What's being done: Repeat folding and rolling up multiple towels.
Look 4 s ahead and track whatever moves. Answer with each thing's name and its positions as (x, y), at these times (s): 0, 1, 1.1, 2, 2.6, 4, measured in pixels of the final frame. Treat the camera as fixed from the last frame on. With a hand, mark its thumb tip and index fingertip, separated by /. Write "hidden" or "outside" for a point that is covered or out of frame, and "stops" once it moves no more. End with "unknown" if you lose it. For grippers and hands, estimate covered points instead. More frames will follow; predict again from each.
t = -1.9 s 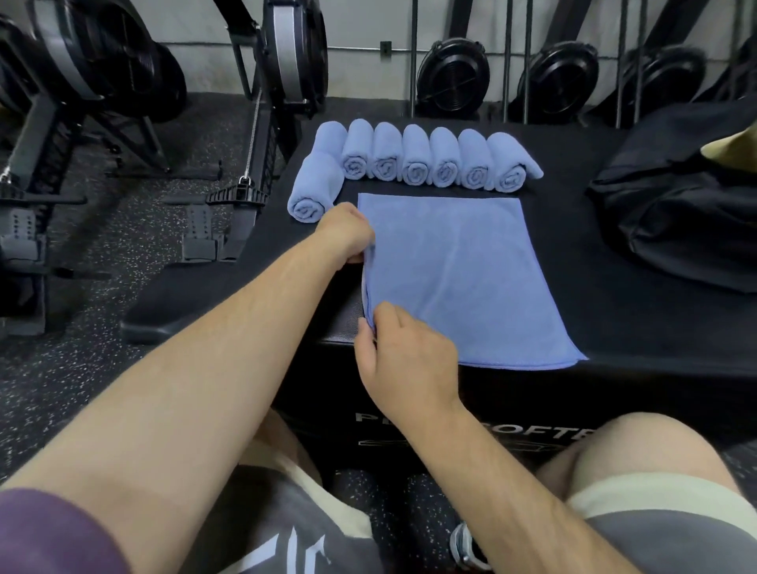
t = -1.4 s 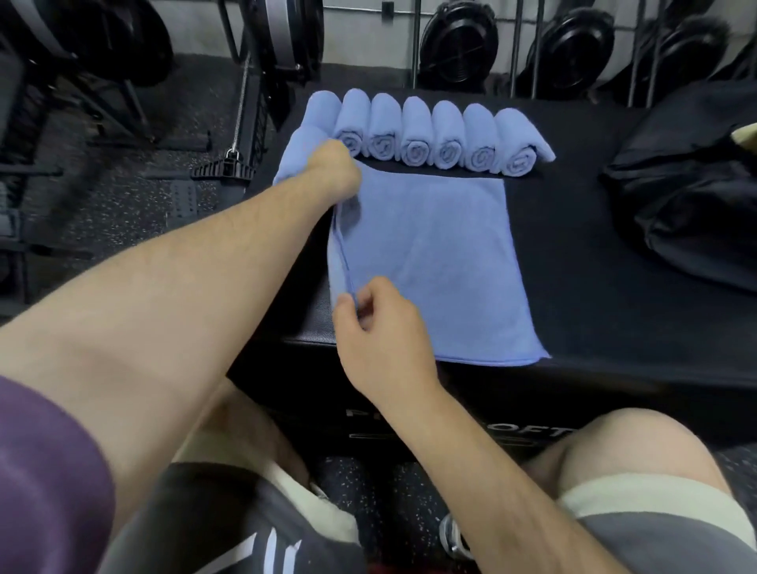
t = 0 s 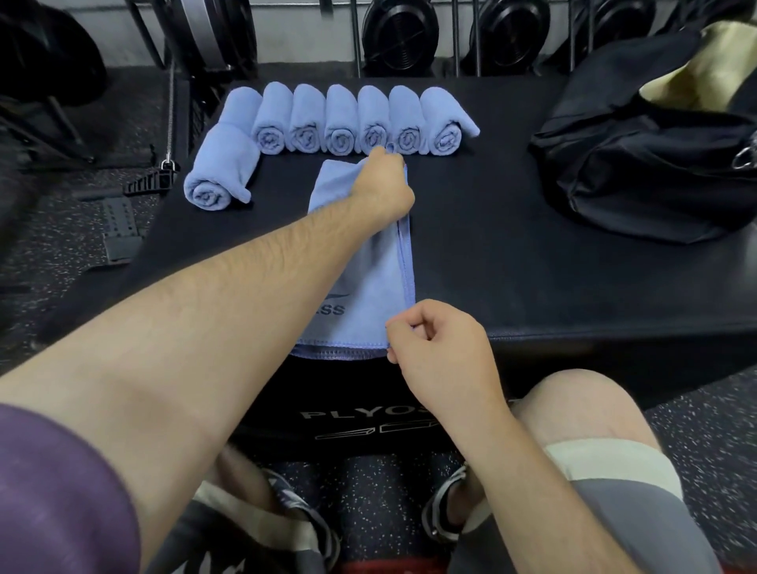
light blue towel: (364, 266) (353, 255) (353, 255) (352, 255) (352, 255) (348, 260)
left hand: (396, 183)/(397, 171) (361, 181)/(354, 187) (363, 179)/(354, 182) (398, 194)/(394, 174) (359, 301)/(367, 269) (305, 316)/(317, 315)
right hand: (403, 332)/(397, 346) (373, 323)/(376, 298) (384, 320)/(379, 296) (372, 318)/(375, 287) (372, 321)/(372, 281) (400, 314)/(394, 312)

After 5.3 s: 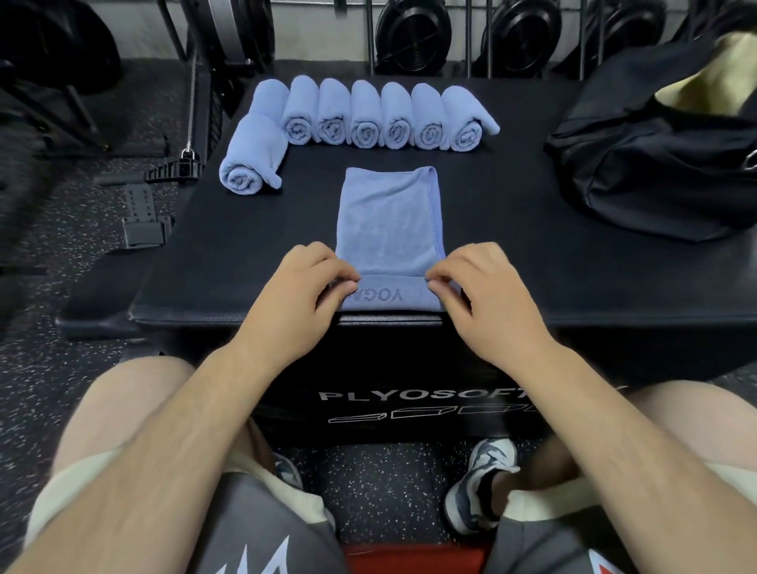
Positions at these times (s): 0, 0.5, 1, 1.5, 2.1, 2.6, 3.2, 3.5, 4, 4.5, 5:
light blue towel: (389, 243) (394, 243) (394, 244) (402, 257) (404, 251) (403, 248) (409, 220) (414, 204) (413, 193) (387, 181) (393, 169)
left hand: (347, 284)/(354, 281) (343, 280)/(354, 276) (360, 258)/(357, 259) (360, 267)/(364, 266) (378, 265)/(384, 235) (378, 228)/(385, 235) (396, 250)/(397, 208) (398, 213)/(384, 168) (388, 185)/(372, 178) (407, 187)/(404, 184) (354, 165)/(365, 157)
right hand: (437, 284)/(434, 284) (445, 301)/(432, 272) (434, 280)/(422, 269) (444, 273)/(455, 293) (433, 279)/(426, 243) (430, 246)/(427, 234) (417, 248)/(425, 198) (437, 208)/(451, 183) (454, 187)/(449, 186) (420, 191)/(437, 175) (429, 180)/(418, 185)

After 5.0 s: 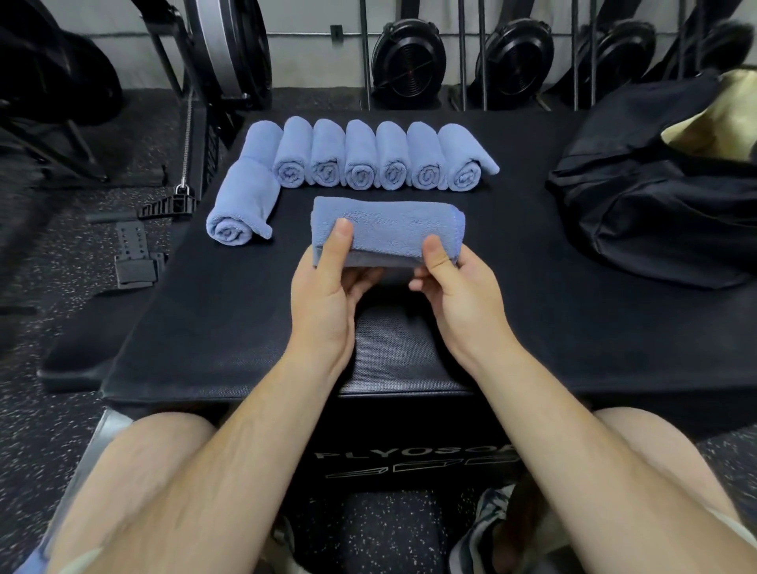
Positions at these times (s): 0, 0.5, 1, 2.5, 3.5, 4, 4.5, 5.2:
light blue towel: (388, 232) (403, 231) (337, 208) (281, 198) hidden hidden (272, 214) (272, 214)
light blue towel: (32, 562) (32, 562) (32, 562) (32, 562) outside outside outside (314, 203)
left hand: (346, 228)/(358, 218) (360, 240)/(364, 238) (331, 245)/(303, 228) (253, 244)/(269, 253) outside outside outside (286, 5)/(294, 3)
right hand: (427, 240)/(416, 242) (443, 234)/(433, 234) (315, 210)/(340, 212) (264, 238)/(275, 264) outside outside outside outside

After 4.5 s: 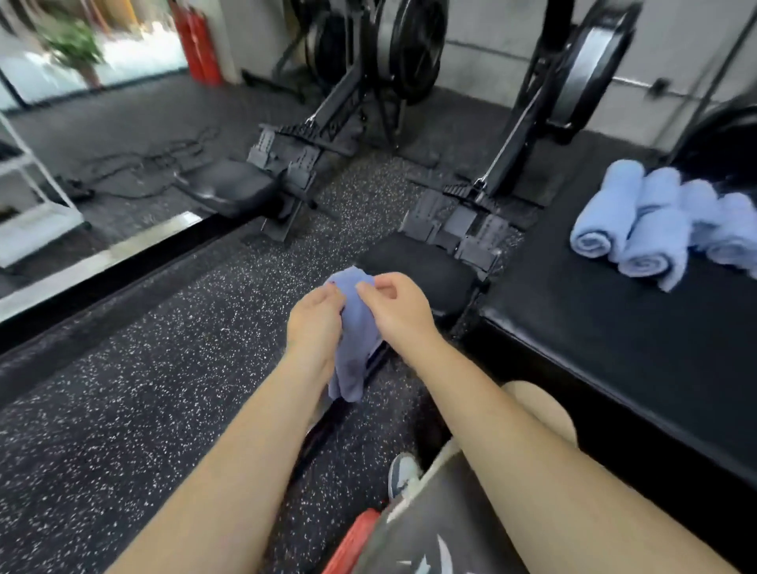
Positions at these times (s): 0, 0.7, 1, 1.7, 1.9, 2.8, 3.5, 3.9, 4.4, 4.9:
light blue towel: (354, 331) outside outside outside outside outside outside outside outside outside
left hand: (336, 297)/(345, 297) outside outside outside outside outside outside outside outside outside
right hand: (363, 284)/(365, 287) outside outside outside outside outside outside unknown

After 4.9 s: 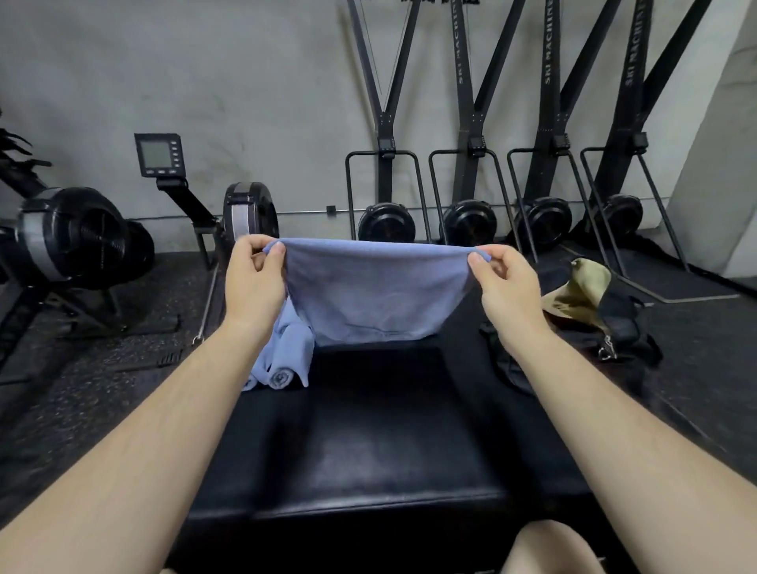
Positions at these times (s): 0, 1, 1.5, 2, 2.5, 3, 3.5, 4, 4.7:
light blue towel: (374, 291) (381, 415) (376, 429) (377, 434) (377, 434) (380, 436) (380, 436) (373, 422) (377, 410)
left hand: (276, 247)/(279, 247) (313, 396)/(312, 442) (313, 472)/(294, 474) (304, 466)/(292, 474) (299, 457)/(307, 451) (377, 454)/(369, 422) (351, 392)/(346, 393) (341, 370)/(340, 365) (355, 353)/(360, 354)
right hand: (476, 257)/(473, 256) (469, 387)/(475, 434) (432, 451)/(439, 439) (450, 451)/(480, 449) (455, 443)/(459, 427) (401, 444)/(407, 416) (364, 401)/(360, 379) (361, 393)/(358, 389) (371, 360)/(371, 360)

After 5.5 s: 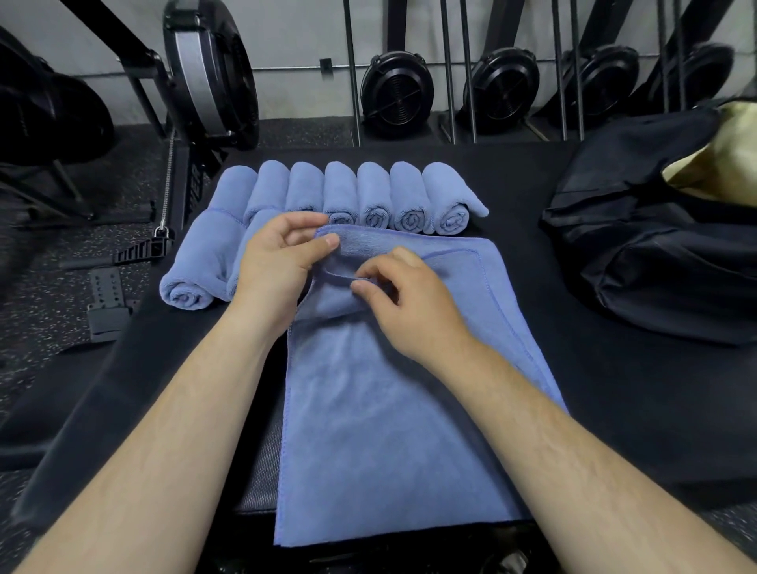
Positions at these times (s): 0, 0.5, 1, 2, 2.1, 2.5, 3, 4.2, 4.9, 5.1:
light blue towel: (408, 385) (409, 391) (410, 391) (419, 384) (426, 386) (420, 401) (411, 402) (407, 426) outside hidden
left hand: (335, 241)/(325, 222) (359, 252)/(357, 239) (363, 246)/(371, 237) (288, 236)/(293, 227) (290, 243)/(308, 235) (409, 267)/(408, 253) (385, 249)/(387, 256) (369, 254)/(389, 241) (235, 183)/(248, 182) (173, 116)/(184, 119)
right hand: (357, 282)/(358, 281) (375, 258)/(375, 264) (387, 241)/(384, 245) (464, 266)/(474, 274) (458, 262)/(476, 278) (405, 249)/(397, 268) (441, 236)/(441, 234) (418, 251)/(417, 263) (652, 195)/(622, 202) (734, 129)/(717, 141)

